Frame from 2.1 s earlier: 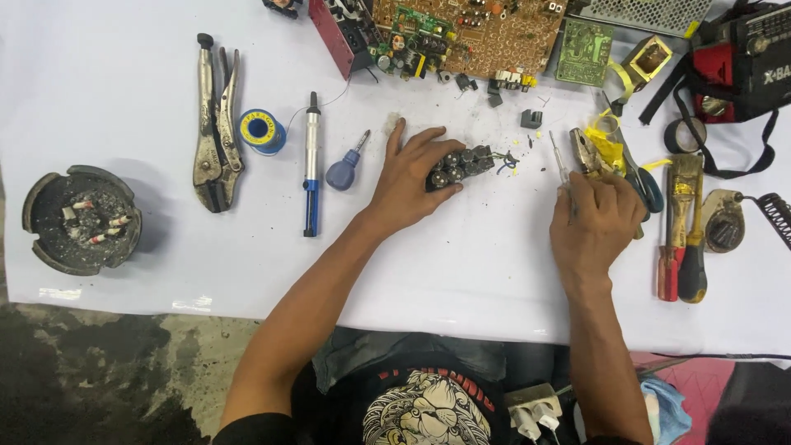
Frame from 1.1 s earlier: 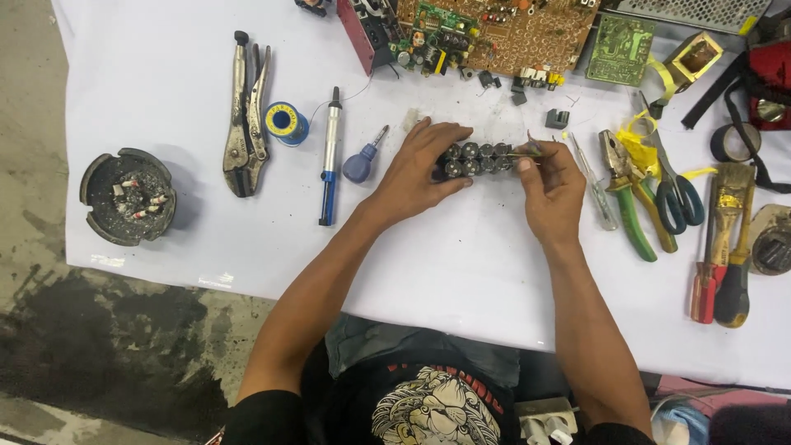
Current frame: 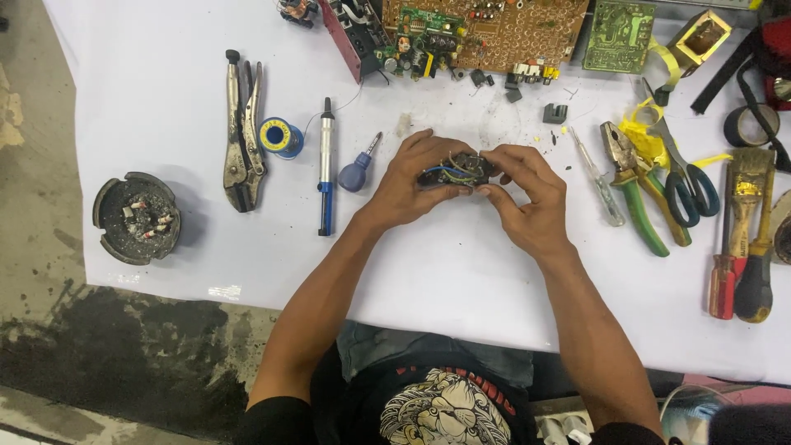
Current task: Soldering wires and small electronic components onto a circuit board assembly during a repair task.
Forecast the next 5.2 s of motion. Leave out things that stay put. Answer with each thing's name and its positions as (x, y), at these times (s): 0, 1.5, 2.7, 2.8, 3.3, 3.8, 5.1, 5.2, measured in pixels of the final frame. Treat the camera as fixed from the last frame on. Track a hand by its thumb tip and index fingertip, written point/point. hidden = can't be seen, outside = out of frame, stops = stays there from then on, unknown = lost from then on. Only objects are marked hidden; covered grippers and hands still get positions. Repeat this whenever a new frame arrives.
small black circuit assembly with capacitors and wires: (455, 171) (477, 170) (474, 160) (474, 159) (467, 155) (466, 153) (477, 160) (473, 150)
left hand: (471, 193)/(472, 150) (471, 185)/(477, 151) (473, 179)/(472, 138) (475, 181)/(471, 124) (460, 177)/(454, 131) (458, 179)/(449, 124) (493, 163)/(493, 141) (493, 152)/(495, 128)
right hand: (481, 182)/(482, 154) (505, 165)/(502, 147) (488, 174)/(498, 135) (489, 165)/(500, 134) (493, 163)/(506, 128) (511, 147)/(503, 144) (518, 147)/(516, 146) (517, 143)/(511, 142)

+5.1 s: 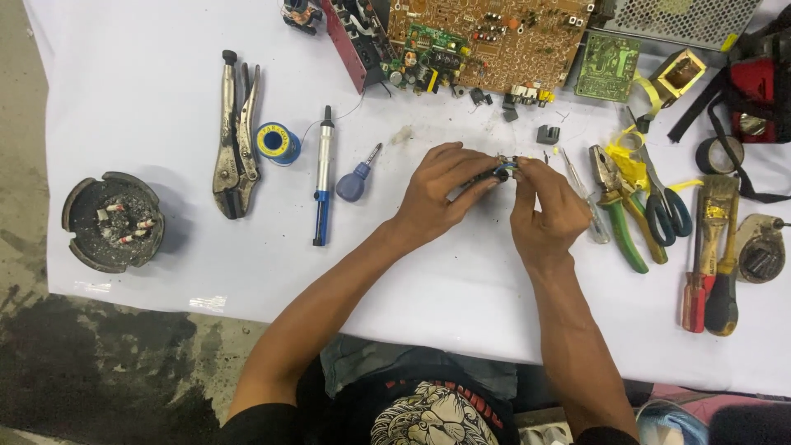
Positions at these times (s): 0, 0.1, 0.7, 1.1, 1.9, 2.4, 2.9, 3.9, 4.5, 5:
left hand: (497, 181)/(499, 160) (498, 171)/(502, 147) (503, 163)/(506, 144) (498, 160)/(499, 152) (506, 166)/(511, 155) (509, 164)/(511, 156) (511, 170)/(513, 162) (502, 161)/(505, 153) (504, 169)/(507, 155) (527, 171)/(522, 160)
right hand: (523, 166)/(520, 165) (522, 162)/(517, 162) (520, 156)/(513, 154) (516, 160)/(515, 160) (516, 155)/(520, 146) (535, 158)/(541, 153) (541, 155)/(549, 154) (506, 166)/(516, 154) (516, 161)/(521, 161) (536, 163)/(540, 161)

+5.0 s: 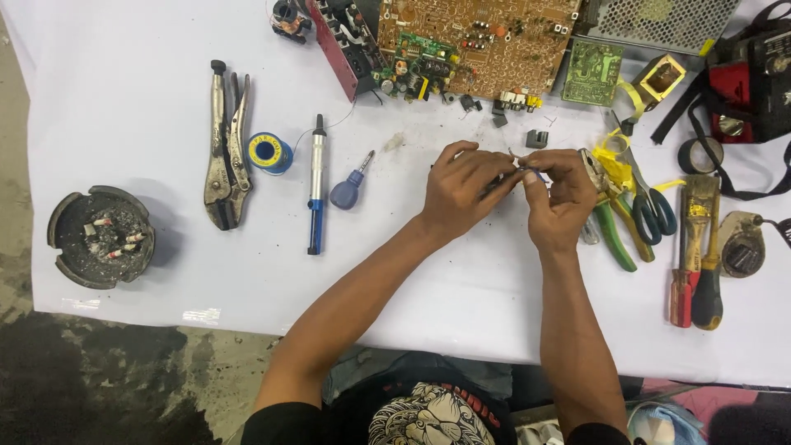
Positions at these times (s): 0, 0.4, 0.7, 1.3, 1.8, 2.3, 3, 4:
small black circuit assembly with capacitors and wires: (487, 180) (469, 172) (468, 169) (473, 170) (480, 172) (474, 170) stops
right hand: (529, 167)/(533, 166) (570, 189)/(526, 185) (523, 167)/(521, 158) (523, 172)/(521, 171) (528, 167)/(533, 159) (522, 162)/(526, 157) (524, 158)/(525, 158) (507, 172)/(516, 148)

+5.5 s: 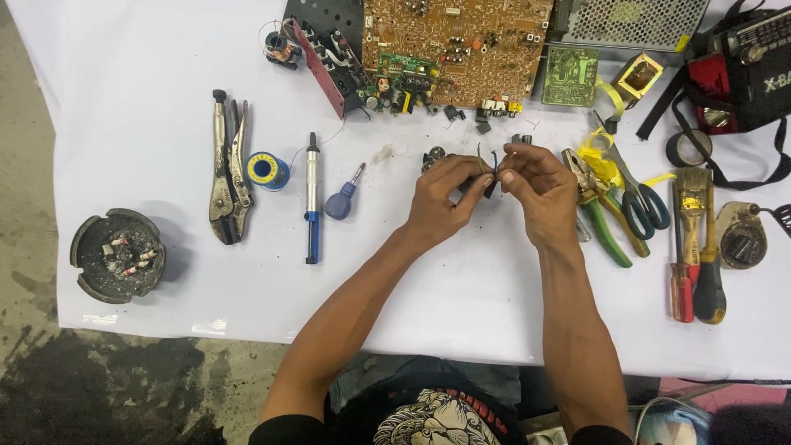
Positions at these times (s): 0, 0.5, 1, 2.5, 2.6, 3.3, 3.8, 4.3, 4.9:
left hand: (489, 176)/(489, 176) (490, 175)/(490, 177) (491, 176)/(490, 174) (486, 185)/(490, 171) (486, 183)/(489, 171) (485, 173)/(490, 162) (486, 171)/(491, 158) (489, 169)/(488, 160) (490, 167)/(486, 165)
right hand: (500, 173)/(508, 148) (510, 163)/(506, 157) (526, 160)/(508, 165) (497, 169)/(502, 157) (496, 167)/(504, 151) (499, 165)/(501, 165) (513, 159)/(518, 154) (497, 166)/(500, 154) (497, 164)/(499, 156)

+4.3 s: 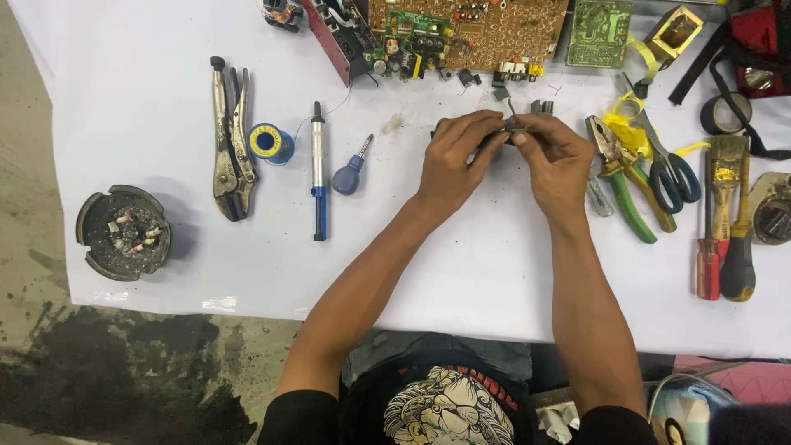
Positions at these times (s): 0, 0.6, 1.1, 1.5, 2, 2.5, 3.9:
small black circuit assembly with capacitors and wires: (478, 138) (478, 135) (481, 133) (490, 135) (477, 133) (480, 130) (500, 132)
left hand: (505, 132)/(504, 123) (506, 130)/(502, 129) (502, 129)/(497, 127) (486, 139)/(495, 116) (468, 155)/(469, 110) (489, 156)/(472, 102) (489, 151)/(483, 109)
right hand: (514, 130)/(518, 116) (514, 128)/(517, 118) (504, 142)/(508, 123) (490, 151)/(499, 114) (501, 142)/(510, 106) (502, 140)/(519, 106) (515, 145)/(527, 102)

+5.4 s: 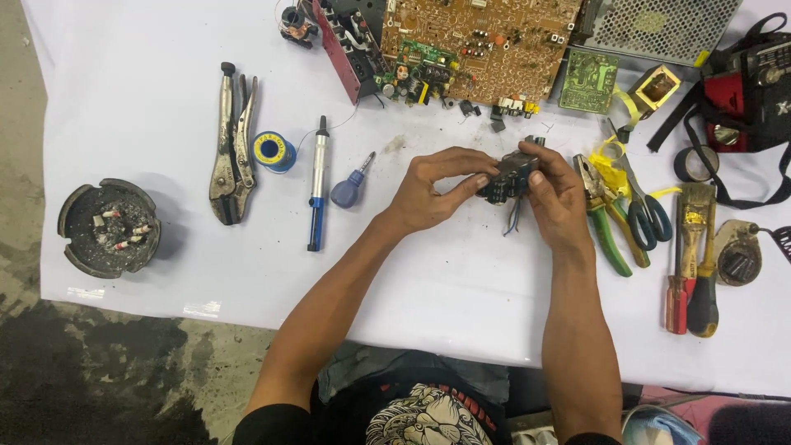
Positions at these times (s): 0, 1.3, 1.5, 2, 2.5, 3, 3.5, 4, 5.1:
small black circuit assembly with capacitors and wires: (509, 177) (508, 165) (499, 163) (501, 161) (503, 162) (497, 157) (494, 151) (495, 161) (485, 168)
left hand: (488, 176)/(499, 166) (503, 194)/(492, 145) (499, 191)/(487, 147) (499, 187)/(493, 151) (497, 187)/(490, 150) (499, 186)/(487, 149) (488, 181)/(480, 148) (497, 184)/(470, 142) (479, 191)/(473, 148)
right hand: (533, 174)/(524, 143) (533, 174)/(539, 148) (483, 191)/(519, 148) (512, 162)/(509, 170) (516, 161)/(513, 173) (504, 178)/(521, 148) (484, 175)/(486, 170) (514, 181)/(516, 146) (524, 168)/(518, 151)

